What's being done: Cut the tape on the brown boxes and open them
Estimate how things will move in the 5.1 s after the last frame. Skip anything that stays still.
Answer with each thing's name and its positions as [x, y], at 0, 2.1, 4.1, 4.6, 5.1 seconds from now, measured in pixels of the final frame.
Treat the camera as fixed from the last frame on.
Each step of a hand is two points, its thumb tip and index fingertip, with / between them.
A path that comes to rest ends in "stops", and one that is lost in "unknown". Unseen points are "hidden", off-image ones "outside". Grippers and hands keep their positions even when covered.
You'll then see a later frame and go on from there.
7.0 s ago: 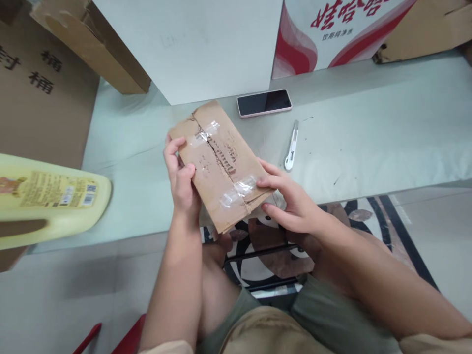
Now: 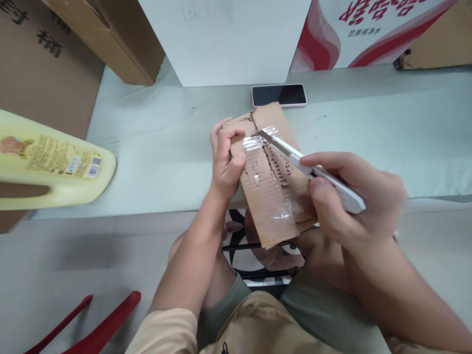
brown cardboard box with clear tape: [271, 177] [269, 139] [242, 145] [233, 134] outside
left hand: [247, 160]/[242, 136] [204, 135]/[220, 144] unknown

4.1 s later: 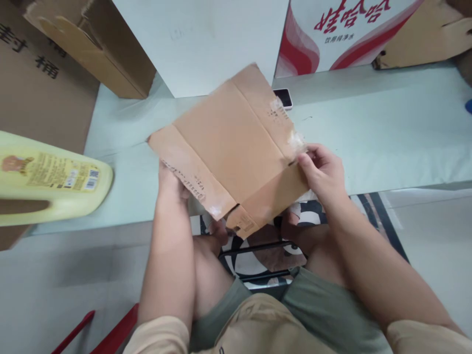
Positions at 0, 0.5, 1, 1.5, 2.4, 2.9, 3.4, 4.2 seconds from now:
brown cardboard box with clear tape: [232, 149] [222, 140] outside [417, 35] stops
brown cardboard box with torn taped seam: [96, 49] [96, 49] [96, 49] [96, 49] [96, 49] [93, 85] [134, 92] [244, 167]
right hand: [298, 153]/[299, 155] [298, 157]/[299, 170] outside outside [120, 94]/[106, 89] [62, 115]/[68, 115] [103, 88]/[126, 102] [275, 177]/[326, 128]

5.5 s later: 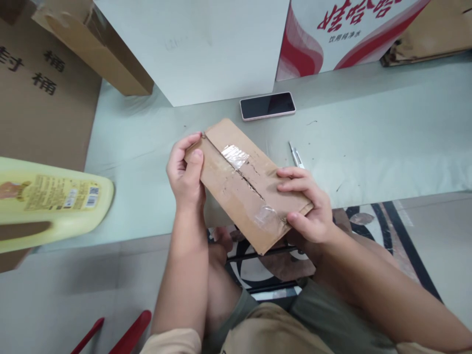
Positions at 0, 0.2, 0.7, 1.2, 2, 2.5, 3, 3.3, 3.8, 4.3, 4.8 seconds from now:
brown cardboard box with torn taped seam: [247, 185] [247, 185] [247, 186] [247, 186] [245, 185] [234, 184] [206, 156] [234, 116] [236, 113] [244, 155] [241, 155]
left hand: [200, 152]/[197, 139] [203, 153]/[198, 139] [208, 164]/[216, 154] [208, 170]/[218, 156] [219, 181]/[236, 162] [195, 174]/[210, 157] unknown
right hand: [282, 217]/[276, 193] [281, 215]/[276, 194] [279, 214]/[277, 194] [278, 213]/[279, 192] [276, 216]/[276, 196] [307, 180]/[284, 168] [269, 229]/[260, 189] [285, 214]/[300, 158] [274, 206]/[284, 158] [282, 208]/[280, 183] [280, 206]/[276, 184]

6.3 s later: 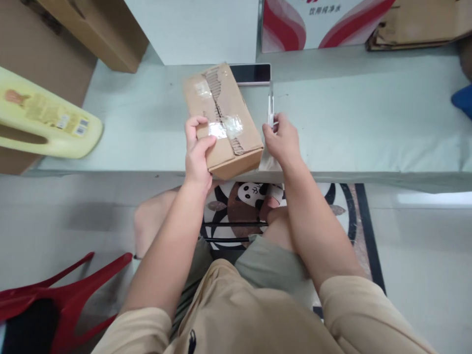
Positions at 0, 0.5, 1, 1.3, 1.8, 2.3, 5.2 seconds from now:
white utility knife: [271, 110] [313, 129] [262, 152] [261, 147] [264, 150] [287, 161] [275, 123]
brown cardboard box with torn taped seam: [223, 120] [225, 117] [228, 114] [228, 113] [234, 115] [240, 116] [197, 156]
right hand: [267, 127]/[266, 124] [290, 140]/[292, 122] [254, 149]/[248, 154] [251, 147]/[245, 149] [257, 148]/[252, 153] [274, 154]/[265, 161] [260, 139]/[254, 139]

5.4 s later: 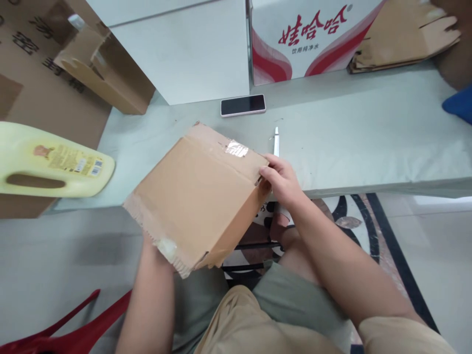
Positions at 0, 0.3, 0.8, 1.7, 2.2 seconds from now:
brown cardboard box with torn taped seam: [199, 197] [183, 179] [196, 173] outside [382, 25]
left hand: [149, 189]/[159, 185] [123, 188]/[144, 181] [135, 191]/[146, 184] [207, 178]/[209, 174] [206, 178]/[208, 174]
right hand: [256, 169]/[256, 174] [255, 163]/[260, 145] [253, 170]/[253, 170] outside [318, 200]/[315, 191]

